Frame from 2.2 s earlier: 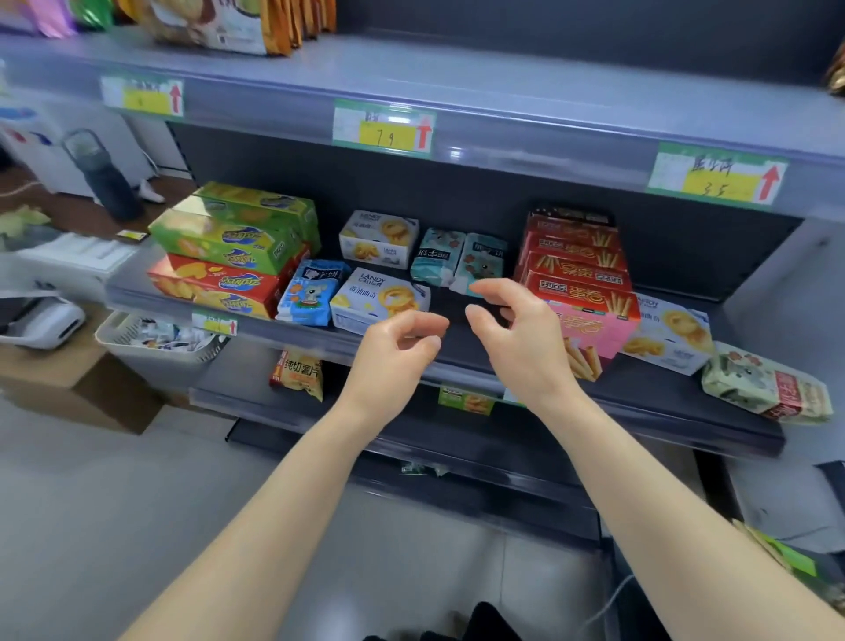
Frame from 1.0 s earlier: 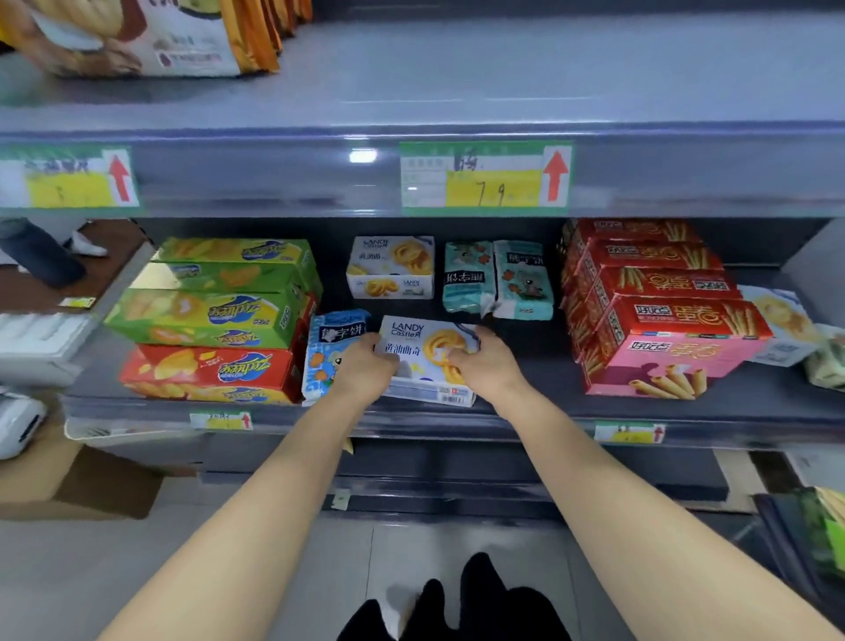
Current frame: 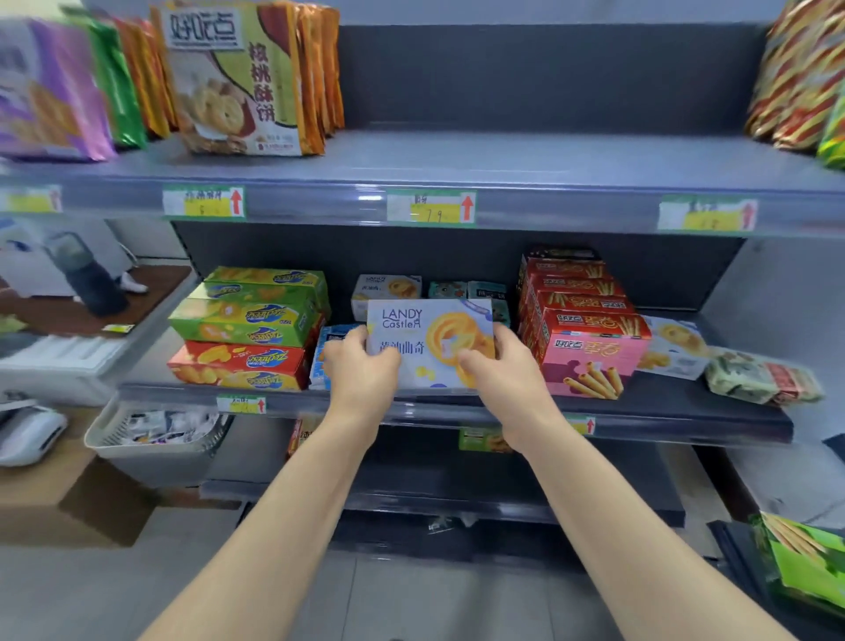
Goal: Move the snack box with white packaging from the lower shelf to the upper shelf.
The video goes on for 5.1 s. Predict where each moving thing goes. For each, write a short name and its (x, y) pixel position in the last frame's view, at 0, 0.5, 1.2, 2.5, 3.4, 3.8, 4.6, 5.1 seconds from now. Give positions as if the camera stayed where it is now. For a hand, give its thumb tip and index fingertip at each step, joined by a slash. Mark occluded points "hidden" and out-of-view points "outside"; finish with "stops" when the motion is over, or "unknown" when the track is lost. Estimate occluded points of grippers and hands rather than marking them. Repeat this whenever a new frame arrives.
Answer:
white Landy Castle cookie box: (430, 344) (453, 309) (434, 85) (431, 98) (430, 77) stops
left hand: (395, 349)/(397, 332) (399, 316)/(371, 280) (362, 105)/(345, 45) (375, 99)/(362, 69) (376, 285)/(393, 271) (358, 312)/(363, 302) (362, 297)/(363, 297) (349, 307)/(348, 303)
right hand: (460, 349)/(459, 325) (505, 329)/(499, 293) (475, 101)/(488, 45) (449, 102)/(452, 79) (436, 288)/(417, 277) (408, 313)/(415, 299) (390, 292)/(394, 296) (400, 291)/(407, 303)

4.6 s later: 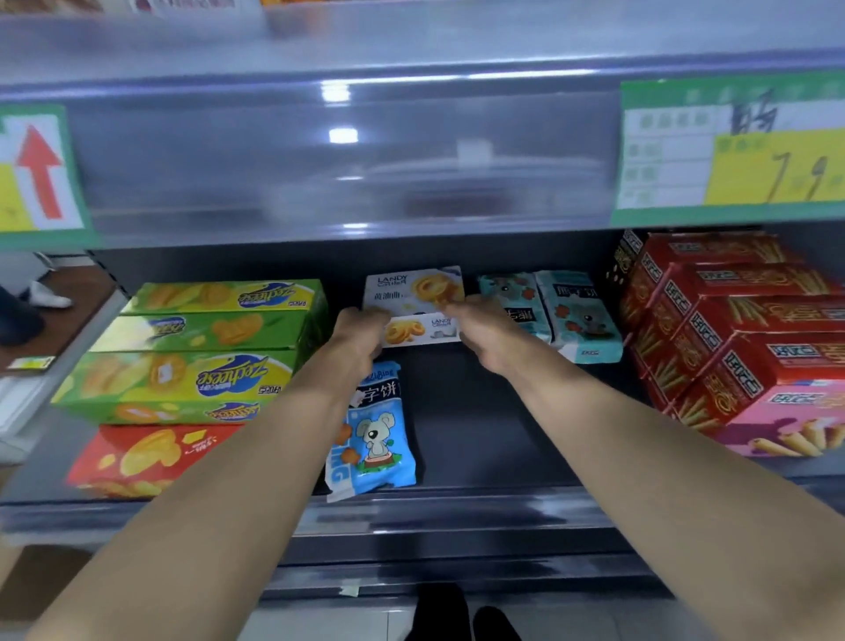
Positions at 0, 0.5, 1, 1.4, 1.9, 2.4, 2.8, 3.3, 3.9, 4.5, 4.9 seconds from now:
white Landy Castle cookie box: (413, 305) (439, 320) (544, 450) outside outside outside outside outside outside stops
left hand: (389, 317)/(388, 315) (384, 354)/(384, 352) (461, 557)/(440, 552) unknown
right hand: (435, 307)/(439, 311) (486, 328)/(495, 344) (710, 530)/(690, 480) unknown

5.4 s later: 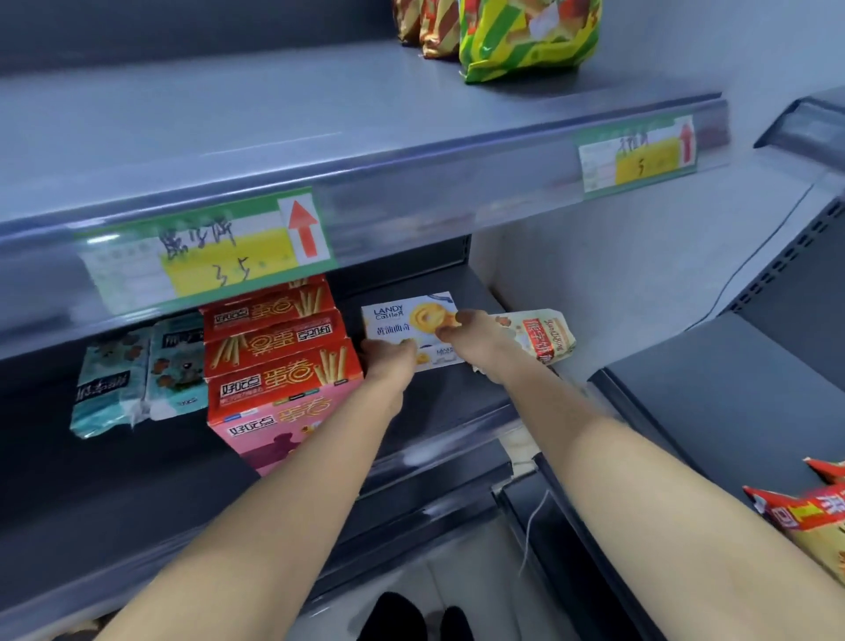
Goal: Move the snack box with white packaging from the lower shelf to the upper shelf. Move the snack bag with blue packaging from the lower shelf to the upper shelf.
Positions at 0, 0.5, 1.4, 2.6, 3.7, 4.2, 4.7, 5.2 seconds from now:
white Landy Castle cookie box: (415, 332) (421, 330) (374, 453) outside outside stops
left hand: (412, 343)/(393, 341) (412, 329)/(389, 336) (309, 509)/(259, 484) outside unknown
right hand: (446, 330)/(441, 336) (453, 323)/(460, 322) (472, 459)/(487, 448) outside outside outside outside outside

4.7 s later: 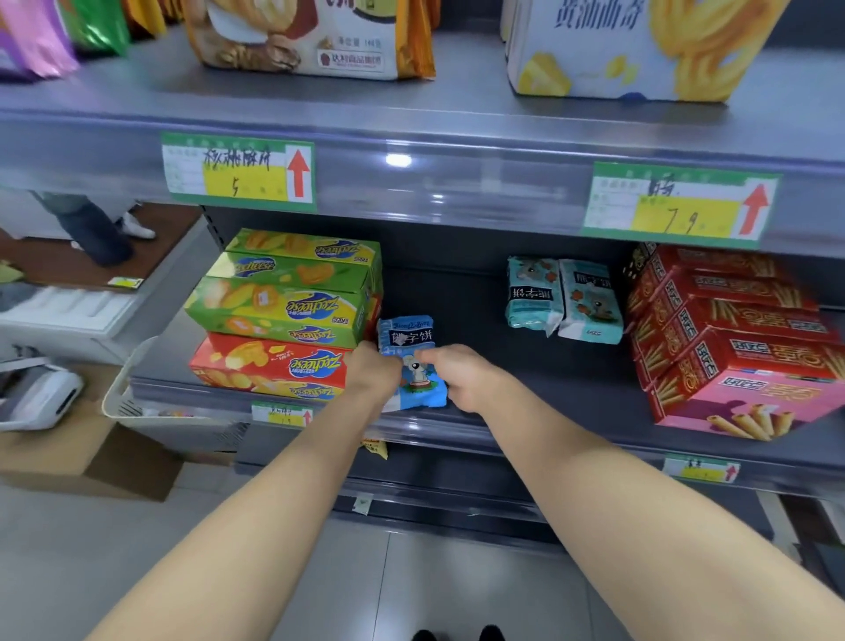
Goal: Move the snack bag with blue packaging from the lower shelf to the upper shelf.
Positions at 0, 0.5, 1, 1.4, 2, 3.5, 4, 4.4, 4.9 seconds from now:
blue bear biscuit bag: (413, 362) (461, 385) (790, 478) outside outside outside stops
left hand: (393, 359)/(388, 361) (436, 397)/(452, 393) (826, 505)/(797, 497) unknown
right hand: (409, 359)/(412, 367) (475, 391)/(475, 391) outside unknown

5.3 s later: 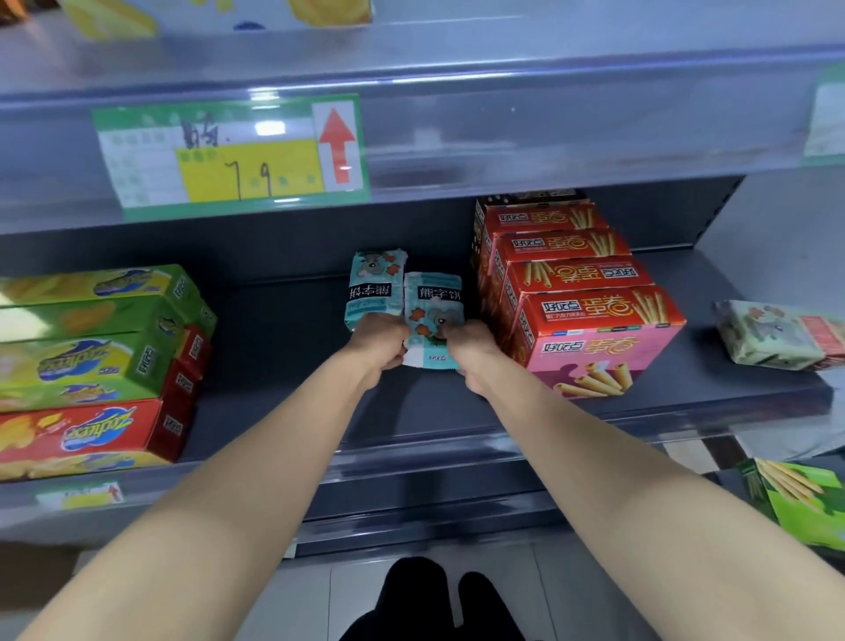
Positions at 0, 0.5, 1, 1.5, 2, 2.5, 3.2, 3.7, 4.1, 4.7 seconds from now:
teal bear biscuit bag: (433, 319) (453, 359) (727, 474) hidden outside outside outside stops
teal bear biscuit bag: (375, 286) (375, 286) (375, 286) (375, 286) (375, 286) (375, 286) (375, 286) (375, 286) (375, 290) (369, 330)
left hand: (408, 335)/(418, 333) (419, 414)/(433, 397) (689, 554)/(667, 604) unknown
right hand: (443, 328)/(441, 332) (473, 387)/(477, 367) (742, 545)/(782, 508) unknown

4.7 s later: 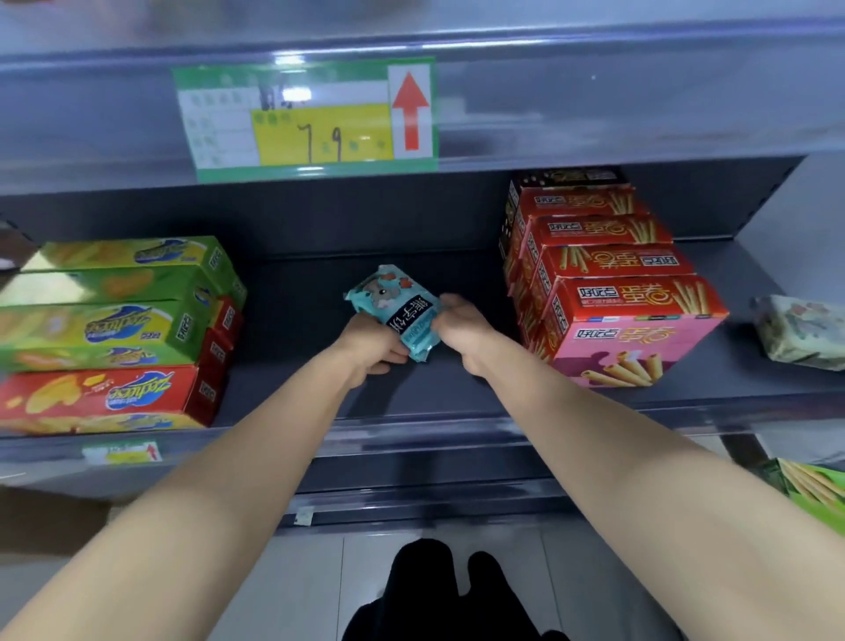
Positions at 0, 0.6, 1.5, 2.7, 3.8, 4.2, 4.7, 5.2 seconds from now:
teal bear biscuit bag: (397, 309) (416, 319) (396, 359) outside outside outside outside hidden
cream and red biscuit bag: (801, 332) (801, 332) (801, 332) (801, 332) (801, 332) (801, 332) (833, 338) (799, 341)
left hand: (404, 347)/(410, 334) (397, 325)/(422, 279) (372, 389)/(374, 387) outside outside outside outside (835, 312)/(801, 287)
right hand: (444, 318)/(427, 312) (430, 350)/(427, 340) (416, 388)/(409, 387) unknown

